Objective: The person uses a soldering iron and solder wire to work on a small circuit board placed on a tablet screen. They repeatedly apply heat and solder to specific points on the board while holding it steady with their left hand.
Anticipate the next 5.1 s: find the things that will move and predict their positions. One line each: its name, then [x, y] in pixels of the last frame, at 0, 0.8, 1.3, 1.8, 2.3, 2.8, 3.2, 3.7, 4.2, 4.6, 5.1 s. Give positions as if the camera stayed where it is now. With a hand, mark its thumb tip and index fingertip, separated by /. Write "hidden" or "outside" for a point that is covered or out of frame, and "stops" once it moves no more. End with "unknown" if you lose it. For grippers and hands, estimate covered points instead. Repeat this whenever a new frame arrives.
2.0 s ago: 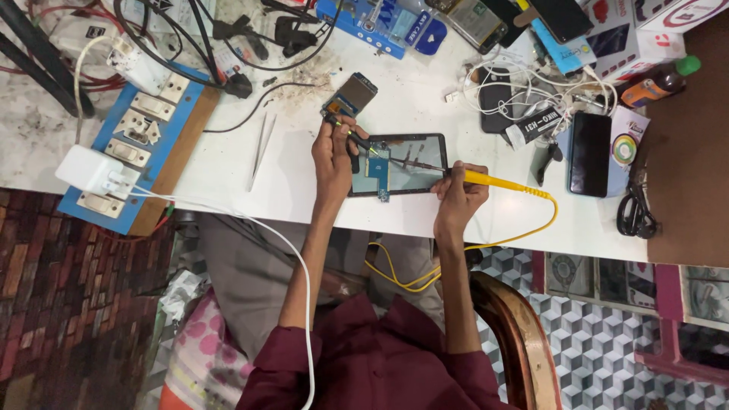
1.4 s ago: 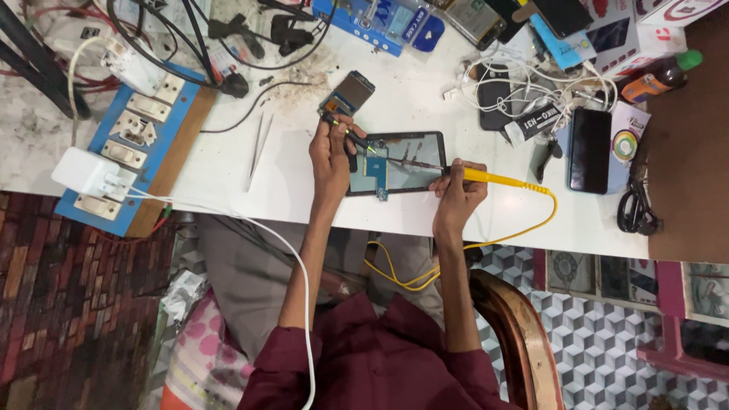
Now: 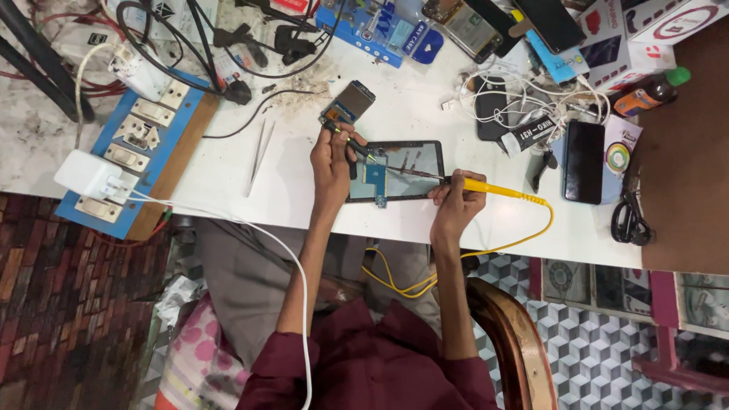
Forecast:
yellow soldering iron: [469, 184] [468, 183] [471, 184] [469, 181] [470, 179] [475, 180] [487, 181] [494, 180] stops
small black and yellow screwdriver: [349, 140] [348, 138] [345, 140] [338, 134] [340, 136] [344, 136] [358, 164] [371, 167] [382, 169] [385, 166] [376, 170]
small blue circuit board: [375, 177] [375, 177] [375, 177] [375, 177] [375, 177] [375, 177] [375, 177] [388, 170] [389, 178] [389, 180] [382, 178]
left hand: [344, 129]/[354, 130] [344, 129]/[356, 131] [336, 127]/[349, 128] [332, 128]/[343, 128] [334, 130]/[347, 130] [336, 131]/[349, 131] [373, 167]/[365, 161] [381, 168]/[387, 136] [382, 176]/[402, 153] [384, 178]/[402, 149] [369, 180]/[393, 152]
right hand: [459, 170]/[458, 176] [459, 168]/[455, 175] [457, 169]/[457, 176] [456, 168]/[457, 173] [455, 166]/[457, 171] [464, 167]/[463, 170] [481, 172]/[473, 171] [489, 166]/[480, 168] [492, 172]/[482, 173] stops

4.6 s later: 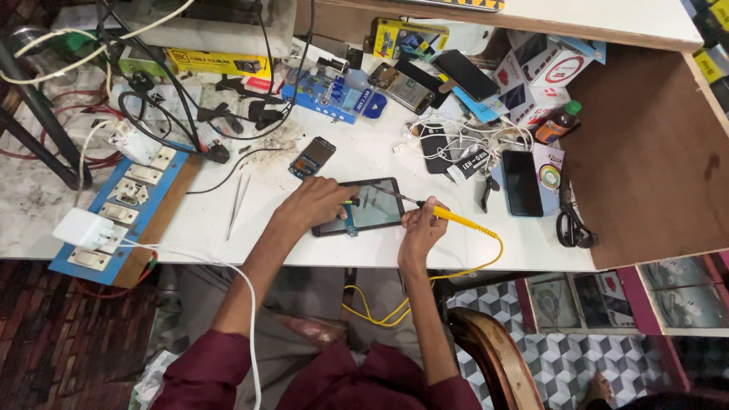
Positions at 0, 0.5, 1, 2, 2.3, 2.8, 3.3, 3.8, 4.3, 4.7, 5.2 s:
yellow soldering iron: [440, 212] [442, 209] [441, 209] [438, 211] [437, 210] [430, 202] [419, 202] [417, 205] stops
small black and yellow screwdriver: [344, 206] [337, 210] [328, 209] [308, 205] [310, 202] [313, 195] [296, 181] [294, 180] [301, 187] stops
small blue circuit board: [349, 216] [343, 216] [347, 219] [333, 217] [335, 206] [331, 201] [330, 197] [326, 203] stops
left hand: [344, 216]/[357, 190] [332, 219]/[350, 194] [337, 218]/[350, 197] [318, 209]/[307, 203] [319, 201]/[304, 200] [323, 206]/[310, 190] [296, 177]/[313, 180] [287, 174]/[302, 174] [298, 182]/[314, 184] stops
right hand: [433, 200]/[428, 204] [435, 197]/[430, 201] [435, 197]/[431, 201] [431, 201]/[427, 208] [429, 196]/[424, 201] [422, 192]/[415, 194] [406, 194]/[404, 197] [405, 194]/[404, 198] [410, 196]/[407, 202] [405, 198]/[403, 204] [403, 199]/[402, 203]

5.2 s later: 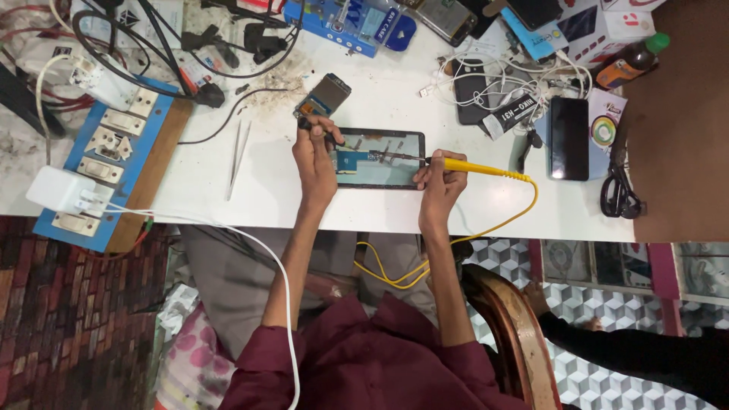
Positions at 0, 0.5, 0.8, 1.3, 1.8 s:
yellow soldering iron: [452, 164] [450, 167] [460, 169] [463, 172] [465, 174]
right hand: [438, 153]/[436, 157] [436, 155]/[434, 158] [451, 157]/[446, 160] [452, 158]/[447, 165] [453, 160]/[450, 167]

